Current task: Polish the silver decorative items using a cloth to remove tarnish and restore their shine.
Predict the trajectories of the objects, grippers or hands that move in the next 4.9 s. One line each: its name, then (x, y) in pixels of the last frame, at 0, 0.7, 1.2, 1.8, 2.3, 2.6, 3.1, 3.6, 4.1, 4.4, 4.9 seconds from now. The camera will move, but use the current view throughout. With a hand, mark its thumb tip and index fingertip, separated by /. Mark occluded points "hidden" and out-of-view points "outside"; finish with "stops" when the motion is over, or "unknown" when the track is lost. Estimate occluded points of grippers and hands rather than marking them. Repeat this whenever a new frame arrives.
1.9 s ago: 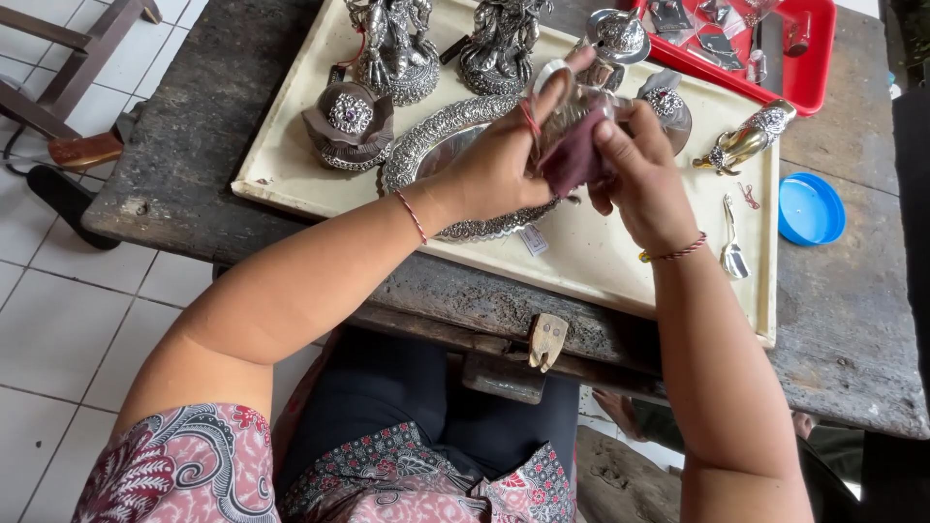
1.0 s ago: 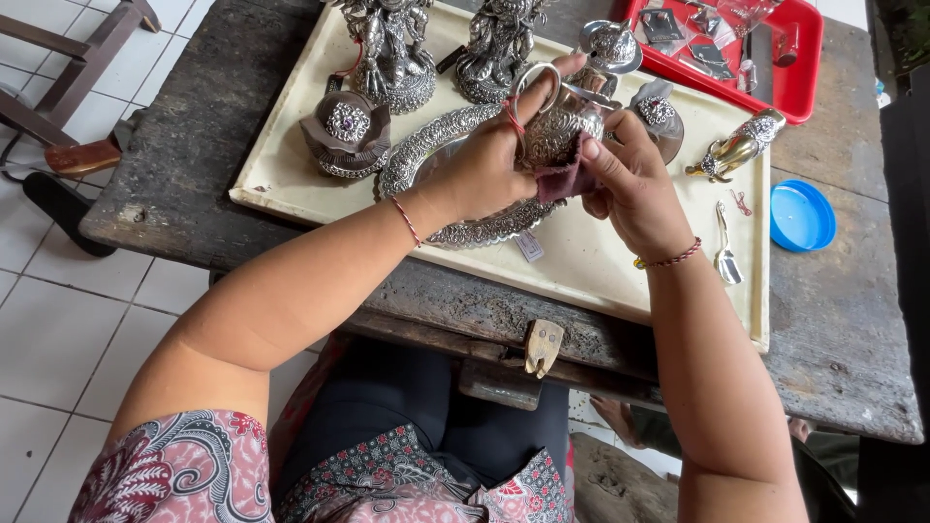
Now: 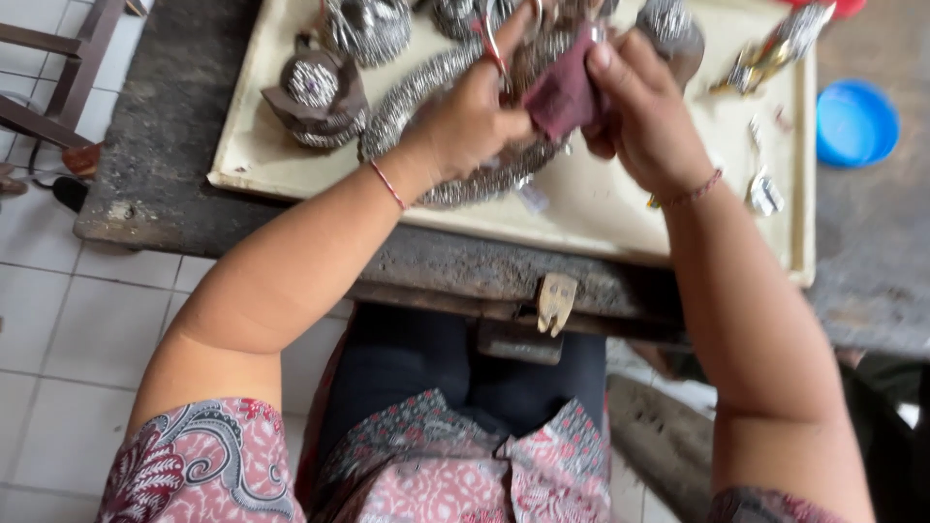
embossed silver jug: (549, 55) (525, 94) (530, 81) (556, 64) (544, 64) (548, 80) (540, 70) (541, 69) (545, 58) (536, 68) (537, 56)
maroon polishing cloth: (567, 94) (561, 118) (570, 112) (578, 108) (558, 118) (568, 112) (558, 112) (560, 112) (558, 128) (552, 121) (549, 133)
left hand: (532, 126)/(547, 5) (544, 122)/(539, 69) (535, 114)/(528, 83) (555, 136)/(563, 40) (550, 124)/(551, 32) (557, 143)/(557, 24) (542, 131)/(564, 49) (535, 134)/(548, 31) (531, 126)/(537, 26) (532, 126)/(546, 66) (520, 120)/(535, 23)
right hand: (591, 53)/(588, 66) (584, 94)/(593, 109) (593, 80)/(603, 92) (602, 63)/(602, 63) (576, 81)/(582, 67) (582, 72)/(592, 71) (574, 81)/(588, 78) (577, 77)/(578, 63) (570, 83)/(582, 49) (563, 81)/(580, 87) (564, 98)/(584, 59)

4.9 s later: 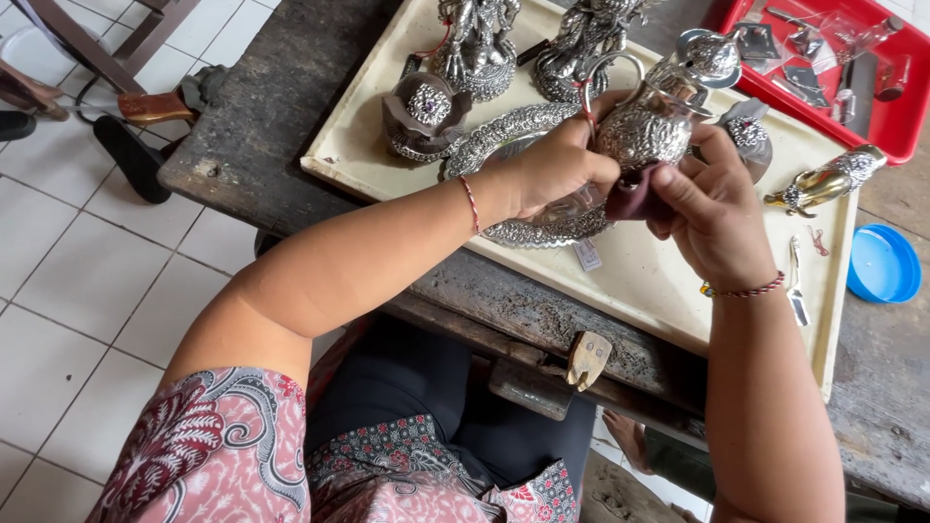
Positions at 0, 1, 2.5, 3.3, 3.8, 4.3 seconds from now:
maroon polishing cloth: (636, 199) (642, 184) (621, 188) (643, 199) (632, 209) (645, 196)
left hand: (614, 181)/(645, 105) (636, 196)/(645, 65) (634, 203)/(664, 94) (652, 204)/(654, 64) (637, 201)/(654, 76) (630, 209)/(656, 86)
right hand: (662, 173)/(685, 146) (650, 153)/(690, 137) (631, 167)/(685, 174) (676, 171)/(698, 164) (654, 181)/(686, 167) (672, 164)/(680, 159)

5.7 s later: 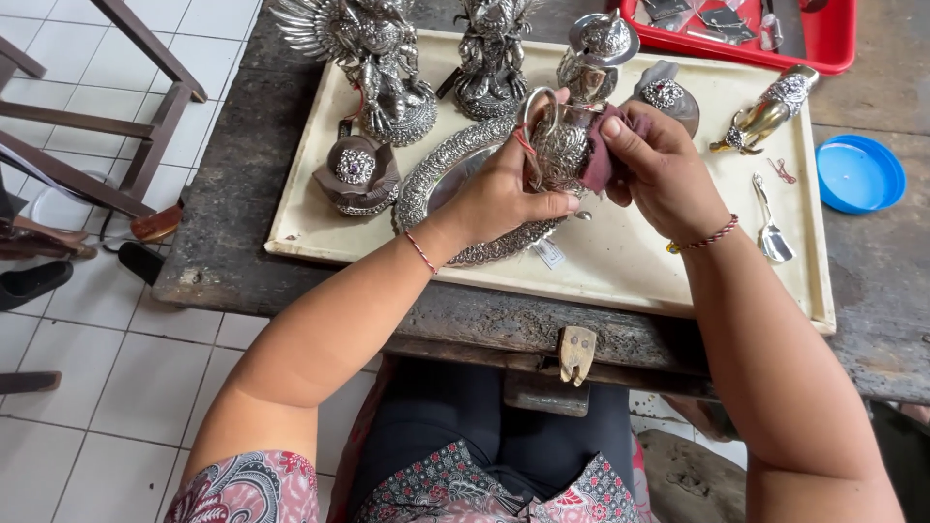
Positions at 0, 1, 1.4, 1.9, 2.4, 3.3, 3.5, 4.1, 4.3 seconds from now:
embossed silver jug: (562, 150) (556, 147) (553, 156) (573, 135) (580, 143) (542, 143) (541, 150) (536, 139) (546, 141)
maroon polishing cloth: (602, 150) (596, 166) (596, 162) (614, 145) (620, 137) (589, 157) (579, 157) (556, 184) (556, 190)
left hand: (579, 207)/(564, 94) (572, 194)/(574, 93) (576, 197)/(578, 104) (552, 157)/(508, 51) (549, 145)/(558, 135) (551, 145)/(552, 119) (546, 138)/(554, 111) (509, 116)/(526, 86) (514, 126)/(538, 101)
right hand: (606, 123)/(607, 143) (605, 129)/(608, 137) (599, 132)/(601, 151) (615, 117)/(605, 111) (622, 108)/(615, 121) (584, 127)/(586, 121) (563, 149)/(574, 137) (547, 173)/(558, 120) (547, 171)/(561, 155)

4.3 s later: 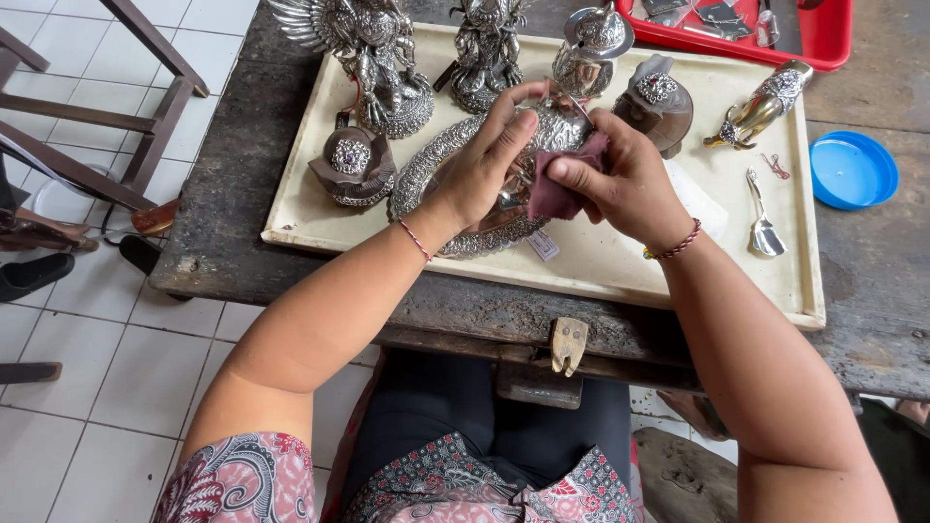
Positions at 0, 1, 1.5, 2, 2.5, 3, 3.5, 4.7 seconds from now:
embossed silver jug: (552, 134) (548, 148) (538, 147) (538, 155) (539, 147) (550, 137) (555, 134) (533, 158)
maroon polishing cloth: (561, 183) (566, 169) (565, 165) (567, 161) (570, 150) (559, 174) (568, 166) (562, 157)
left hand: (520, 118)/(544, 94) (516, 128)/(546, 105) (512, 119)/(553, 104) (514, 119)/(552, 107) (528, 129)/(552, 96) (526, 133)/(550, 92) (530, 131)/(550, 75) (528, 128)/(550, 102)
right hand: (552, 164)/(566, 149) (568, 146)/(571, 158) (567, 141)/(572, 164) (569, 140)/(569, 167) (571, 138)/(573, 147) (543, 166)/(580, 159) (538, 179)/(582, 144) (569, 140)/(574, 151)

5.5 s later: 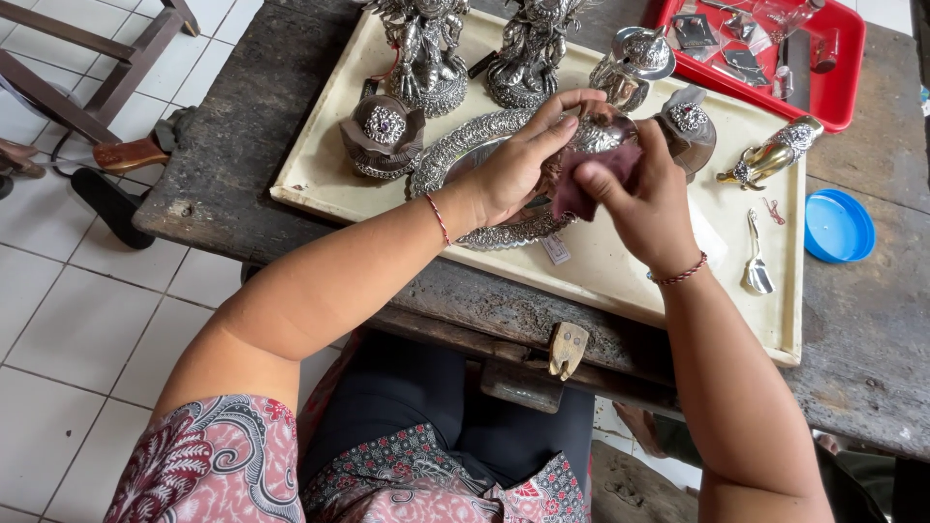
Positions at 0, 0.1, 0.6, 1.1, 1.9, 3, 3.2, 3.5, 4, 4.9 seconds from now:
embossed silver jug: (593, 141) (583, 153) (578, 154) (576, 160) (603, 139) (590, 132) (575, 138) (589, 138) (606, 129) (610, 139)
maroon polishing cloth: (590, 177) (616, 153) (607, 160) (608, 167) (596, 179) (595, 189) (602, 192) (622, 171) (620, 170) (622, 182)
left hand: (576, 119)/(604, 102) (582, 125)/(606, 102) (594, 135)/(602, 113) (594, 145)/(592, 130) (588, 138)/(595, 120) (572, 107)/(577, 102) (570, 106)/(575, 105) (594, 142)/(594, 109) (595, 152)/(603, 83) (607, 182)/(607, 108)
right hand: (582, 167)/(612, 140) (627, 138)/(626, 156) (613, 145)/(619, 160) (613, 143)/(622, 142) (588, 171)/(627, 126) (593, 176)/(609, 113) (601, 166)/(613, 112) (621, 149)/(633, 130) (628, 150)/(645, 130) (621, 162)/(644, 142)

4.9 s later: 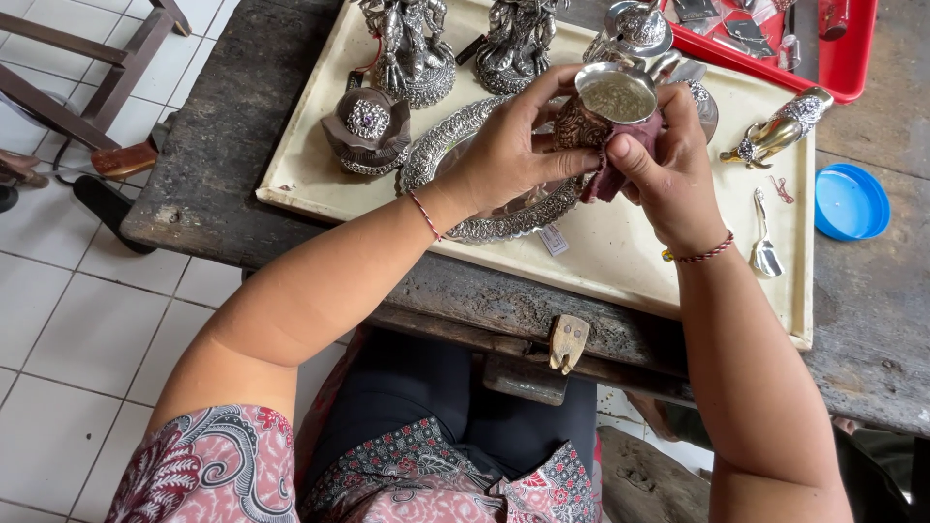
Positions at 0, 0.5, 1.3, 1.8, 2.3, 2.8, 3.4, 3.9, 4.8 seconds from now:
embossed silver jug: (602, 116) (603, 114) (584, 117) (594, 139) (576, 105) (577, 111) (597, 127) (587, 156) (582, 176)
maroon polishing cloth: (616, 161) (621, 161) (632, 154) (657, 140) (642, 152) (644, 163) (651, 160) (624, 162) (637, 152)
left hand: (600, 161)/(597, 83) (599, 149)/(594, 74) (603, 161)/(590, 71) (609, 185)/(607, 92) (604, 145)/(585, 56) (602, 155)/(591, 59) (610, 131)/(602, 105) (590, 111)/(604, 144) (595, 131)/(603, 158)
right hand: (614, 140)/(638, 118) (625, 135)/(644, 126) (617, 132)/(640, 104) (647, 113)/(659, 88) (659, 125)/(652, 139) (656, 135)/(648, 157) (652, 126)/(631, 150) (637, 139)/(627, 163) (673, 121)/(647, 160)

